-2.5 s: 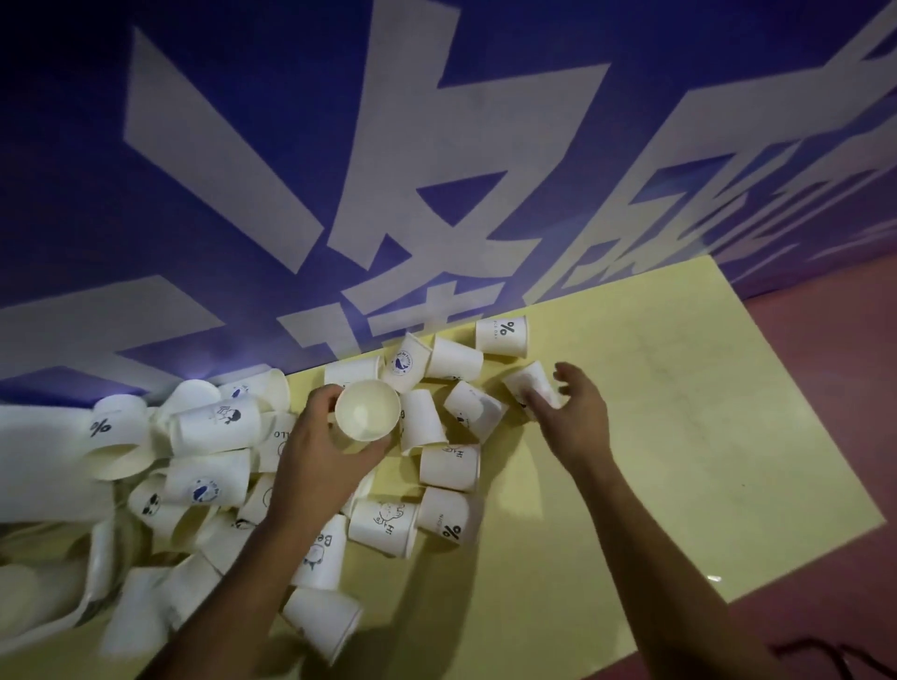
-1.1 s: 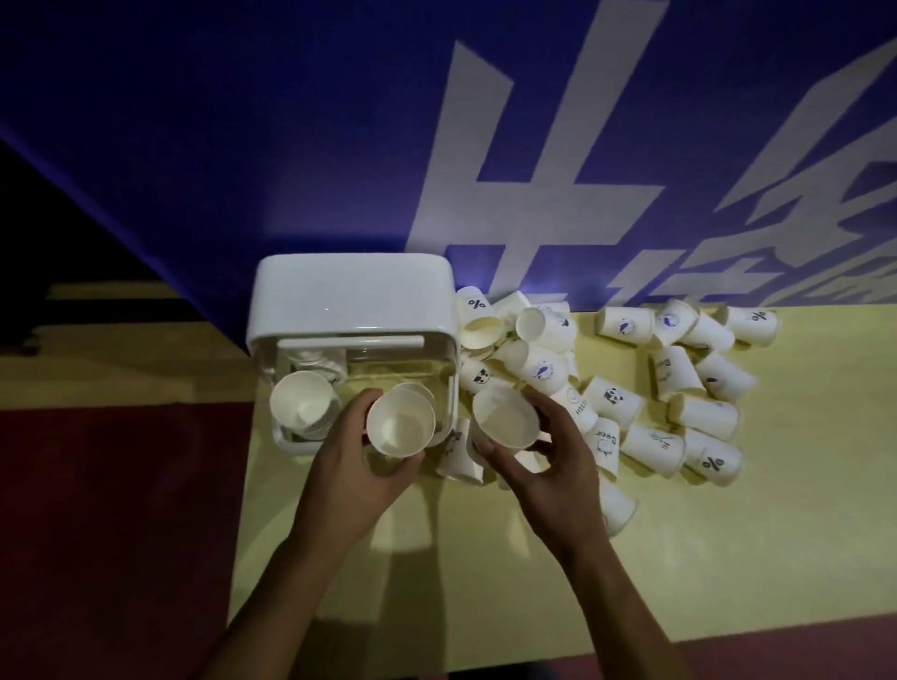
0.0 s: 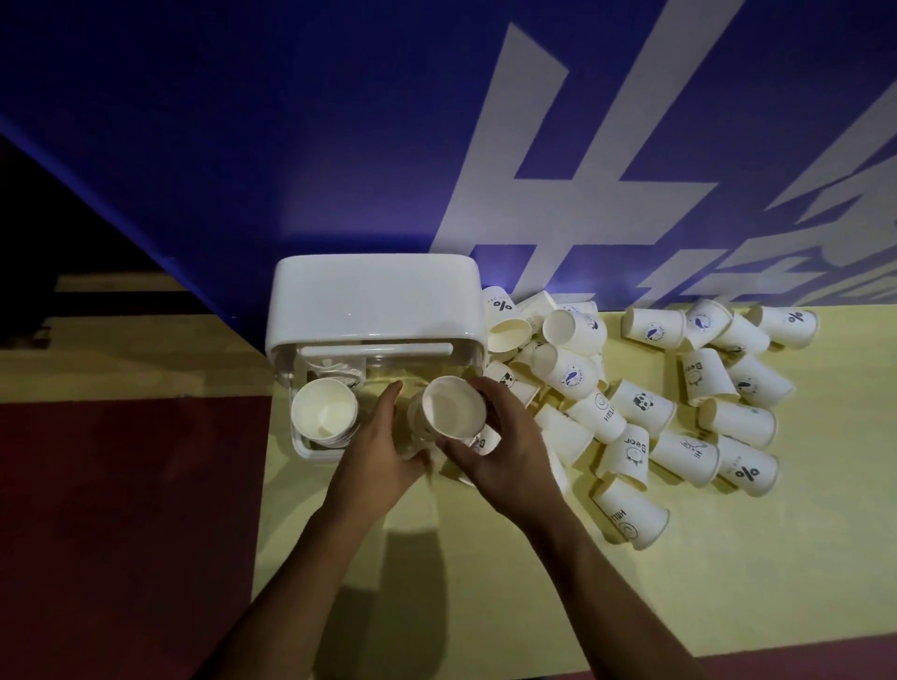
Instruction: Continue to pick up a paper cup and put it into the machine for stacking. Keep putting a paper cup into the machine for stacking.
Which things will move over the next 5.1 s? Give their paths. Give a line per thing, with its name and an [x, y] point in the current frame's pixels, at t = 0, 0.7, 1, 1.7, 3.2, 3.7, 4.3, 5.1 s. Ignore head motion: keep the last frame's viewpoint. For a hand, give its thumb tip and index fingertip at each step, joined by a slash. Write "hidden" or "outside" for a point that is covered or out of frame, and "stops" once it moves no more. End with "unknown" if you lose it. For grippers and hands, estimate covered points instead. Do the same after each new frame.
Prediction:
white paper cup: [451, 409] [434, 415] [431, 415] [431, 415] [431, 415] hidden hidden hidden
paper cup with blue logo: [655, 327] [655, 327] [655, 327] [655, 327] [712, 356] [531, 421] [434, 409] hidden
paper cup with percent sign: [785, 325] [785, 325] [785, 325] [785, 325] [864, 338] [650, 407] [521, 432] [449, 406]
left hand: [432, 451]/[397, 381] [425, 448]/[420, 399] [450, 443]/[441, 409] [722, 358]/[707, 312] [761, 385]/[706, 340] [568, 463]/[527, 392] [457, 437]/[418, 377] [449, 454]/[415, 382]
right hand: [439, 438]/[466, 386] [422, 436]/[448, 384] [473, 445]/[492, 402] [795, 426]/[803, 403] [847, 358]/[891, 320] [634, 437]/[658, 373] [496, 464]/[538, 404] [429, 436]/[459, 373]

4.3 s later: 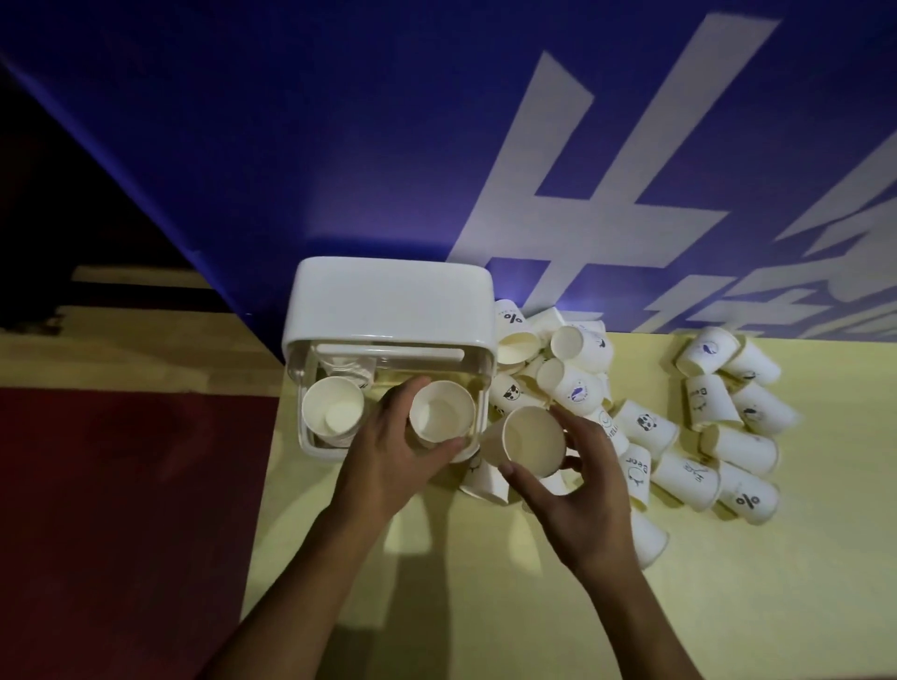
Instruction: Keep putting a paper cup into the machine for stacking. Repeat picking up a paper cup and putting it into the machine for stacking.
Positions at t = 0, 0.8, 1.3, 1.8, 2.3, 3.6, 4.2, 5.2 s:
paper cup with percent sign: [527, 440] [457, 411] [441, 419] [440, 419] [440, 419] [440, 419] [440, 419] hidden
paper cup with blue logo: [708, 351] [708, 351] [708, 351] [708, 351] [708, 351] [768, 386] [677, 398] [446, 414]
white paper cup: [753, 362] [753, 362] [753, 362] [753, 362] [753, 362] [749, 353] [762, 366] [526, 419]
left hand: [462, 442]/[428, 380] [453, 460]/[424, 387] [445, 474]/[422, 391] [465, 458]/[447, 406] [734, 421]/[714, 382] [800, 416]/[759, 360] [715, 439]/[670, 375] [460, 444]/[437, 380]
right hand: [501, 470]/[545, 413] [435, 439]/[468, 380] [427, 446]/[450, 395] [513, 449]/[526, 409] [778, 485]/[778, 462] [741, 368]/[749, 337] [750, 389]/[777, 350] [503, 441]/[550, 397]

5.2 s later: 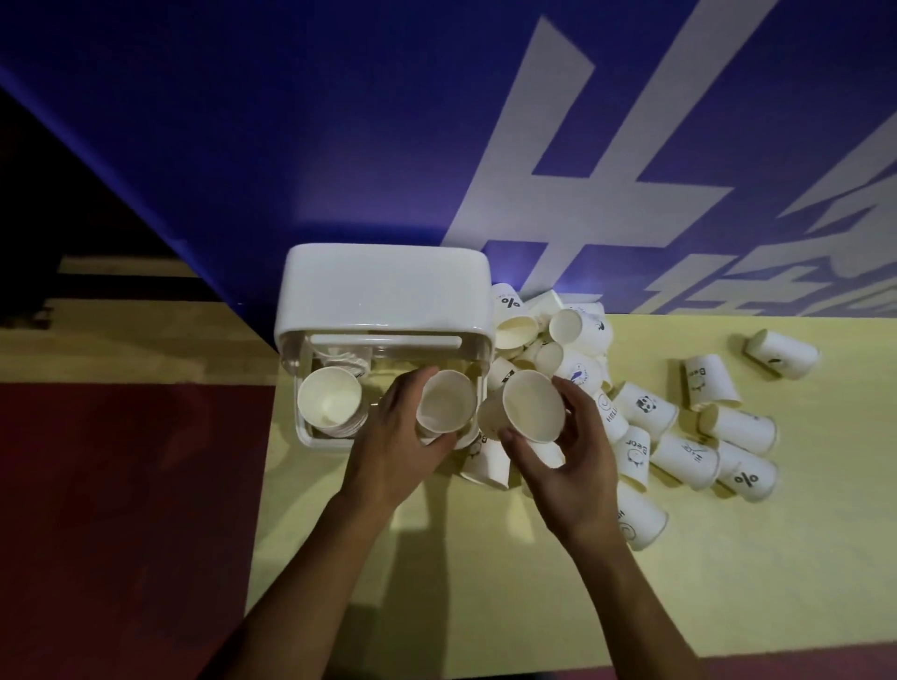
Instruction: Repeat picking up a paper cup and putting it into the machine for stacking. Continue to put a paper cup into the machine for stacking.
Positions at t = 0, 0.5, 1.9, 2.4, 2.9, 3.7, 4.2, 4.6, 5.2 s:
white paper cup: [526, 407] [516, 406] [446, 399] [446, 399] [446, 399] [446, 399] [446, 399] hidden hidden
paper cup with blue logo: [782, 353] [782, 353] [782, 353] [782, 353] [782, 353] [780, 373] [555, 412] [536, 409] [513, 397]
paper cup with deer drawing: [709, 381] [709, 381] [709, 381] [715, 395] [762, 350] [704, 384] [465, 429] [445, 395] [433, 403]
left hand: [459, 432]/[434, 368] [463, 434]/[429, 377] [696, 425]/[698, 379] [699, 393]/[735, 390] [792, 377]/[764, 332] [745, 408]/[695, 356] [501, 466]/[458, 397] [466, 428]/[430, 365] [451, 429]/[426, 381]
right hand: [502, 430]/[550, 384] [492, 433]/[537, 383] [736, 437]/[733, 424] [847, 442]/[845, 428] [790, 394]/[818, 351] [783, 390]/[802, 347] [537, 434]/[564, 383] [516, 428]/[547, 377] [492, 415]/[528, 367]

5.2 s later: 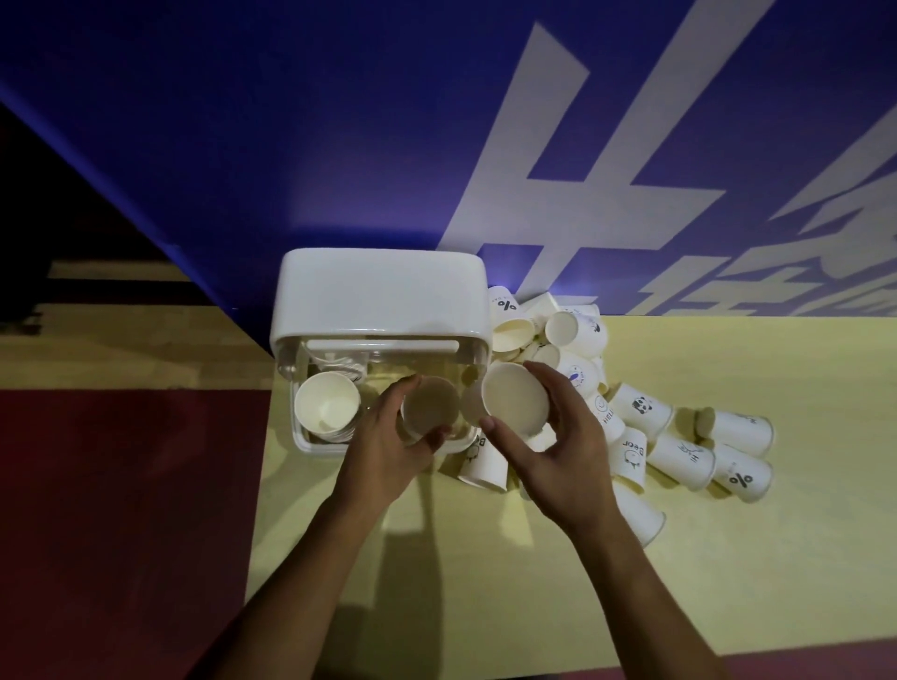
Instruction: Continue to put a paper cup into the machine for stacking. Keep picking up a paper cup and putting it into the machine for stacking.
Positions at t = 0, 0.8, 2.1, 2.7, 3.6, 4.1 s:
paper cup with blue logo: [509, 400] [432, 407] [441, 403] stops
paper cup with black lettering: [736, 430] [736, 430] [736, 430] [755, 427] [652, 448] [444, 441]
paper cup with percent sign: [740, 472] [740, 472] [740, 472] [740, 472] [771, 456] [576, 466]
left hand: [447, 432]/[421, 384] [449, 458]/[417, 387] [747, 463]/[741, 420] [751, 444]/[744, 411] [671, 490]/[636, 417] [467, 482]/[426, 409]
right hand: [487, 418]/[523, 370] [413, 432]/[440, 368] [752, 507]/[746, 486] [826, 523]/[823, 505] [752, 478]/[792, 440] [554, 492]/[600, 429]

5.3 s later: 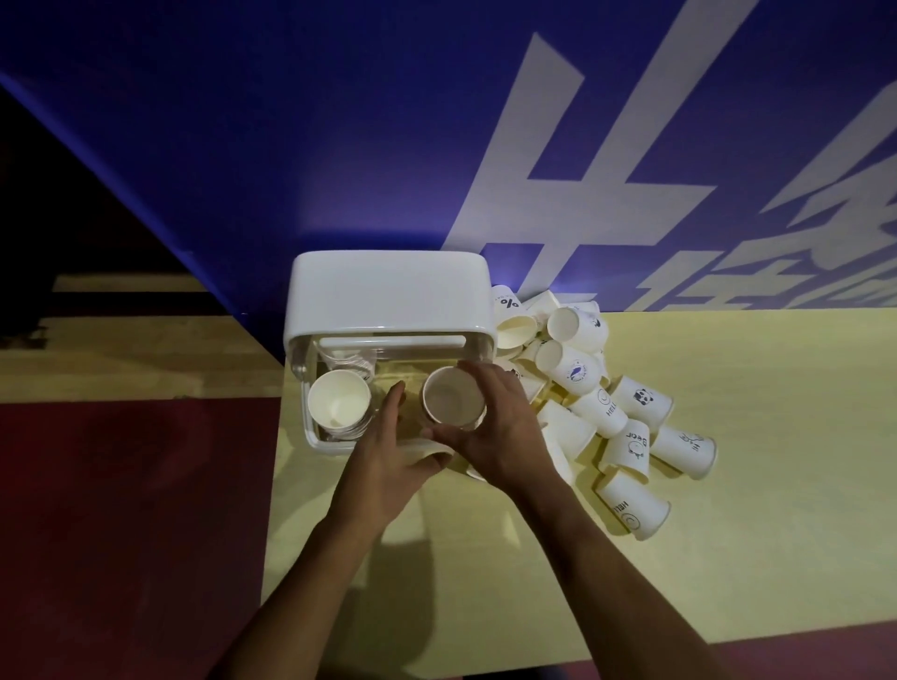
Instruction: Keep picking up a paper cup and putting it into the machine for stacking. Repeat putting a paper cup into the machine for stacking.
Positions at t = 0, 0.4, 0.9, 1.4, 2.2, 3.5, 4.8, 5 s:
paper cup with animal drawing: [684, 451] [684, 451] [684, 451] [684, 451] [689, 456] [534, 458] [408, 397] [442, 388]
paper cup with HELLO smiley: [634, 503] [634, 503] [634, 503] [634, 503] [634, 503] [632, 479] [458, 395] hidden
left hand: [450, 454]/[398, 380] [444, 458]/[405, 391] [447, 458]/[409, 394] [474, 463]/[469, 425] [689, 464]/[700, 433] [579, 501]/[525, 429] [443, 428]/[391, 362] [469, 420]/[423, 354]
right hand: [425, 434]/[457, 368] [419, 426]/[449, 367] [423, 426]/[452, 370] [528, 448]/[545, 409] [801, 553]/[794, 538] [627, 508]/[660, 445] [431, 418]/[465, 370] [442, 422]/[470, 374]

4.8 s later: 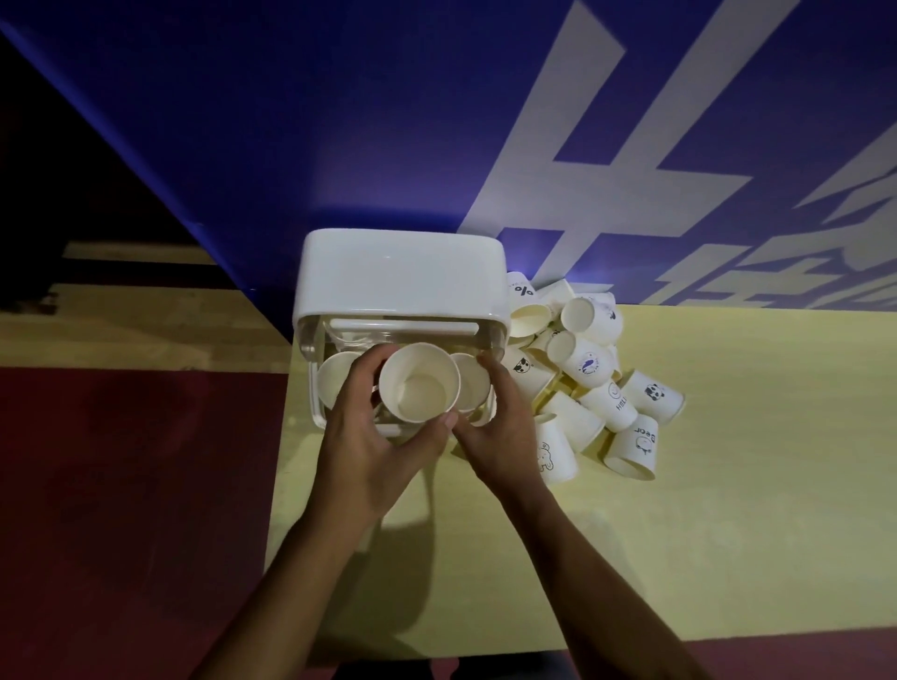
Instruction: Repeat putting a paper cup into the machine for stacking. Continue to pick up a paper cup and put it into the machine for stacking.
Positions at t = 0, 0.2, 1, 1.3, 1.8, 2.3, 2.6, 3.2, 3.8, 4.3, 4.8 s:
paper cup with animal drawing: [419, 383] [453, 375] [459, 383] [461, 349] [452, 341] [447, 344] [447, 344] hidden hidden hidden hidden
paper cup with blue logo: [580, 359] [580, 359] [580, 359] [580, 359] [580, 359] [580, 359] [580, 359] [596, 355] [635, 400] [492, 402] [448, 385]
paper cup with panda print: [652, 395] [652, 395] [652, 395] [652, 395] [652, 395] [652, 395] [652, 395] [652, 395] [679, 383] [628, 393] [545, 406]
left hand: [453, 416]/[403, 347] [479, 409]/[436, 340] [485, 412]/[446, 376] [483, 374]/[449, 355] [482, 357]/[452, 340] [504, 415]/[462, 388] [608, 406]/[592, 354] [592, 372]/[585, 339] [652, 436]/[629, 381] [518, 431]/[485, 384] [457, 413]/[444, 360]
right hand: [440, 404]/[476, 358] [451, 410]/[482, 362] [454, 411]/[470, 373] [458, 377]/[472, 347] [453, 356]/[443, 345] [540, 429]/[542, 406] [661, 463]/[657, 441] [709, 435]/[711, 414] [683, 406]/[705, 371] [621, 426]/[652, 368] [538, 436]/[575, 381]

